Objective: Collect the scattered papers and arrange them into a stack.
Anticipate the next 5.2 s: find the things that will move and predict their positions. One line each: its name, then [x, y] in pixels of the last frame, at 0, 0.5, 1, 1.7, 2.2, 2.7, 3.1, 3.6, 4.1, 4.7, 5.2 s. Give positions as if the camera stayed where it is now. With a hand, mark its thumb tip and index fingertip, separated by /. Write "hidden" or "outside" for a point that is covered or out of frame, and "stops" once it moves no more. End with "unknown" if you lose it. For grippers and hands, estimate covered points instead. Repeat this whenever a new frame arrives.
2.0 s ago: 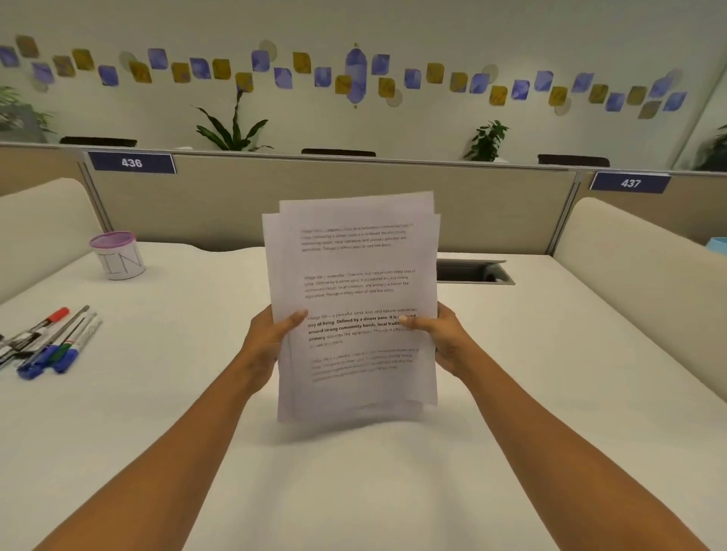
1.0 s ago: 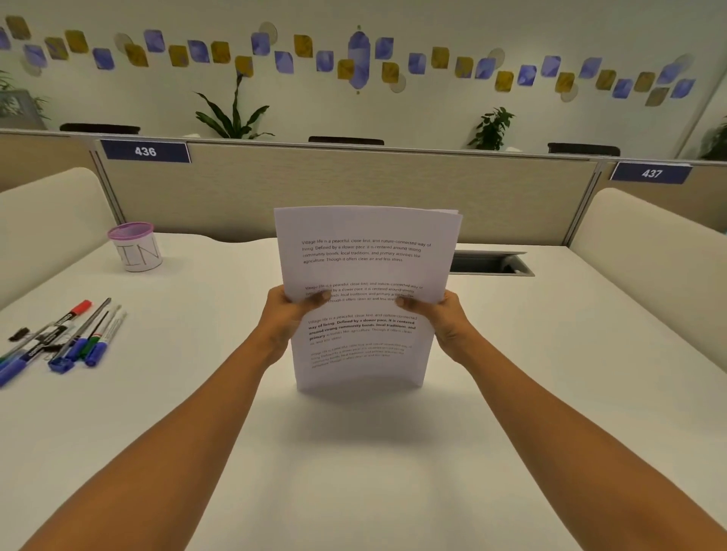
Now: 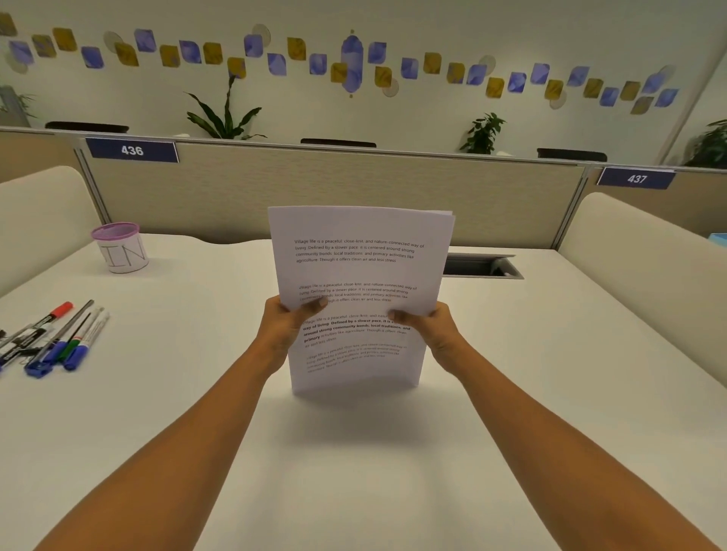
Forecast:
stack of printed white papers: [358, 301] [330, 274] [348, 268] [363, 313] [367, 318] [365, 321] [362, 317] [365, 297] [383, 265] [376, 255] [368, 280]
left hand: [327, 301]/[324, 289] [308, 289]/[304, 277] [304, 283]/[290, 262] [288, 305]/[286, 293] [287, 299]/[287, 286] [290, 309]/[290, 297] [291, 315]/[294, 307] [306, 316]/[304, 305] [312, 323]/[303, 303] [314, 294]/[314, 281] [313, 291]/[313, 277]
right hand: [386, 317]/[390, 300] [418, 327]/[419, 326] [409, 317]/[415, 301] [433, 303]/[435, 295] [432, 308]/[435, 300] [431, 318]/[436, 308] [439, 336]/[448, 333] [409, 327]/[406, 328] [433, 285]/[428, 275] [435, 263]/[429, 261] [419, 280]/[418, 271]

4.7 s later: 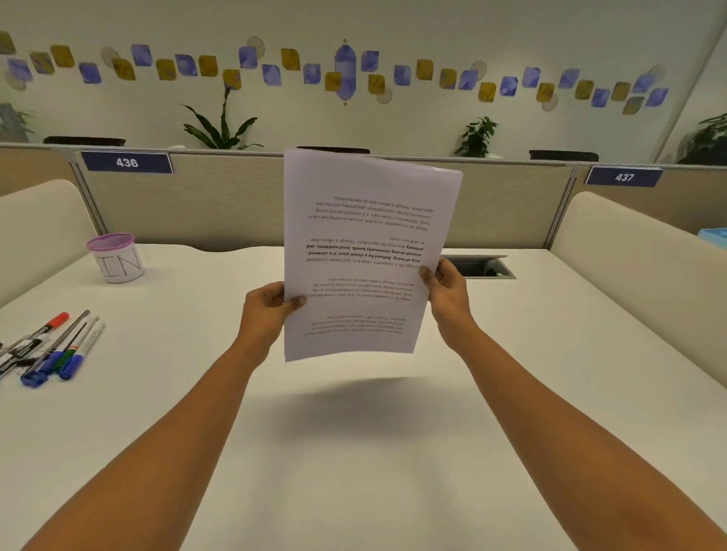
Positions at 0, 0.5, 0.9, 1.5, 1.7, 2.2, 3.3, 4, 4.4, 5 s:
stack of printed white papers: [363, 258] [356, 282] [357, 295] [324, 274] [330, 264] [351, 291] [349, 318] [349, 321] [351, 324] [339, 309]
left hand: [304, 297]/[304, 284] [302, 295]/[301, 281] [307, 302]/[308, 292] [288, 300]/[288, 293] [293, 297]/[292, 287] [270, 317]/[262, 305] [286, 322]/[281, 311] [289, 321]/[284, 306] [293, 326]/[287, 313] [291, 319]/[282, 314]
right hand: [421, 264]/[415, 262] [406, 281]/[405, 272] [404, 303]/[405, 295] [408, 319]/[406, 315] [397, 313]/[397, 300] [428, 297]/[427, 291] [415, 313]/[418, 303] [413, 312]/[418, 300] [411, 322]/[416, 309] [400, 342]/[401, 354]

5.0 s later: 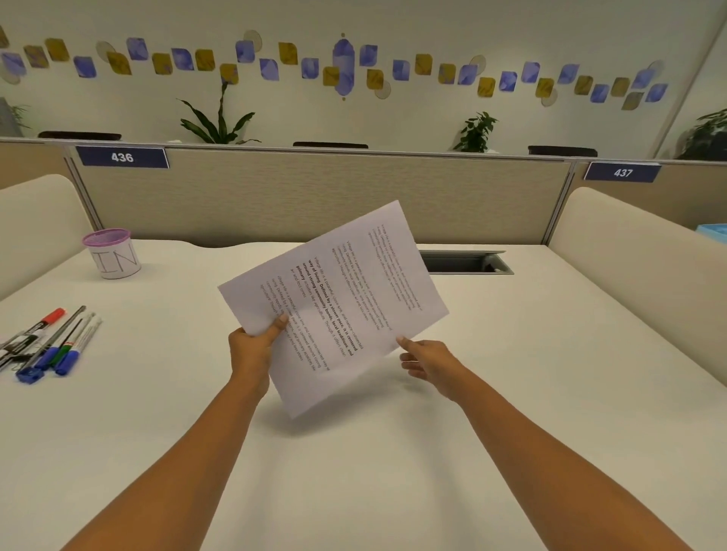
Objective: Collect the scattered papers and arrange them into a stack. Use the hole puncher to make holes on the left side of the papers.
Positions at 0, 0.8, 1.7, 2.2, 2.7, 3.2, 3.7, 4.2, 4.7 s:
stack of printed white papers: [336, 304] [403, 320] [440, 345] [430, 341] [427, 339] [430, 326] [419, 308] [389, 303] [382, 307]
grey metal hole puncher: hidden hidden [373, 287] [373, 287] [366, 299] [342, 305] [313, 311] [301, 311] [308, 308]
left hand: [288, 314]/[279, 309] [307, 343]/[299, 335] [335, 322]/[335, 320] [366, 279]/[356, 283] [368, 284]/[355, 289] [342, 293]/[336, 295] [306, 304]/[291, 301] [293, 306]/[276, 299] [300, 298]/[287, 287]
right hand: [397, 337]/[399, 349] [449, 344]/[443, 329] [491, 356]/[481, 348] [483, 340]/[475, 337] [483, 338]/[475, 335] [486, 323]/[477, 320] [475, 304]/[465, 297] [449, 284]/[441, 279] [436, 279]/[431, 275]

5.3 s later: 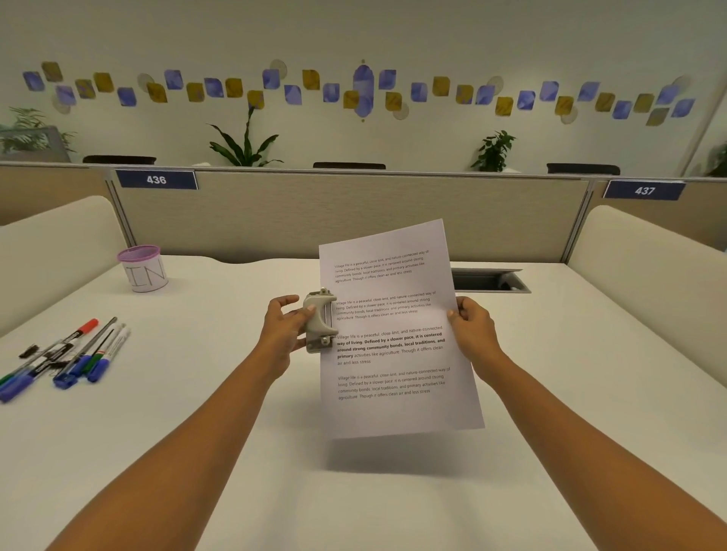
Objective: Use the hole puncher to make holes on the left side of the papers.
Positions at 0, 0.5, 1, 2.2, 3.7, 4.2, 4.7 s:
stack of printed white papers: [392, 333] [392, 362] [390, 376] [384, 384] stops
grey metal hole puncher: [320, 320] [326, 347] [332, 364] [328, 366] stops
left hand: [312, 307]/[299, 298] [321, 332]/[310, 324] [328, 348]/[318, 342] [319, 349]/[317, 346] [326, 329]/[317, 331] stops
right hand: [450, 307]/[442, 304] [448, 340]/[438, 336] [443, 360]/[432, 354] [383, 373]/[394, 353] stops

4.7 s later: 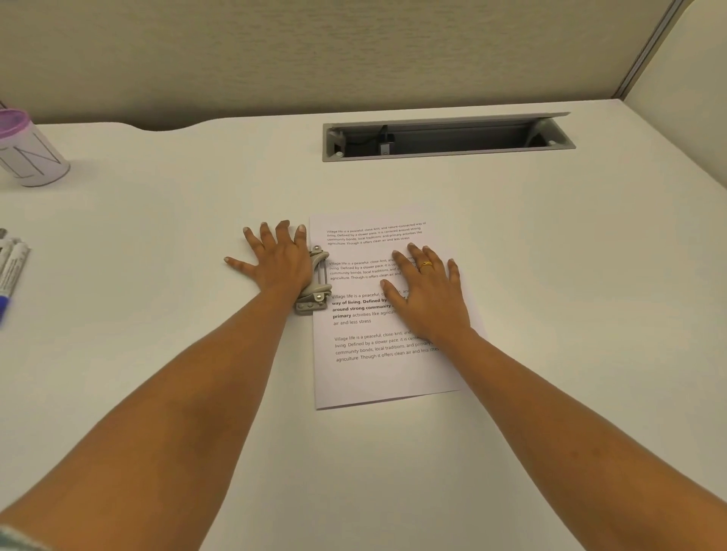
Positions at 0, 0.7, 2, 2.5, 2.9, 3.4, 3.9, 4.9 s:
stack of printed white papers: [385, 299] [385, 299] [385, 299] [385, 299] [391, 297] [390, 295] [405, 238] [421, 205]
grey metal hole puncher: [311, 279] [313, 279] [263, 292] stops
left hand: [298, 231]/[285, 222] [307, 221]/[283, 218] [262, 233]/[241, 225] [343, 257]/[314, 238] [351, 253]/[337, 249] [343, 269]/[342, 260] [347, 214]/[348, 199] [350, 259]/[354, 242]
right hand: [386, 281]/[396, 249] [385, 280]/[396, 249] [385, 281]/[396, 249] [384, 280]/[397, 249] [385, 280]/[397, 249] [394, 276]/[406, 248] [475, 230]/[485, 216] [484, 282]/[477, 264]

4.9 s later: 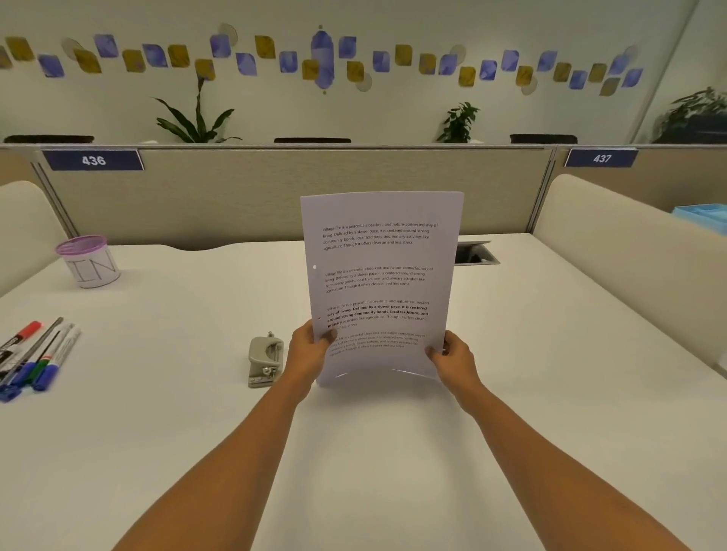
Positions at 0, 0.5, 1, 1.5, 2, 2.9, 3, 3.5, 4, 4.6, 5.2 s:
stack of printed white papers: [379, 290] [367, 279] [374, 258] [380, 303] [382, 300] [383, 301] [382, 298] [383, 287] [391, 279] [385, 277] [386, 284]
left hand: [334, 328]/[337, 316] [319, 287]/[304, 272] [307, 283]/[294, 267] [311, 304]/[310, 299] [312, 307]/[309, 298] [315, 311]/[314, 301] [317, 308]/[315, 300] [332, 310]/[325, 298] [331, 306]/[328, 297] [328, 299]/[328, 289] [331, 293]/[332, 286]
right hand: [430, 347]/[426, 335] [458, 310]/[449, 310] [478, 229]/[468, 225] [467, 265]/[484, 248] [462, 287]/[466, 285] [467, 313]/[486, 304] [460, 320]/[472, 321] [424, 322]/[421, 312] [447, 284]/[443, 280] [444, 293]/[443, 290] [444, 331]/[449, 325]

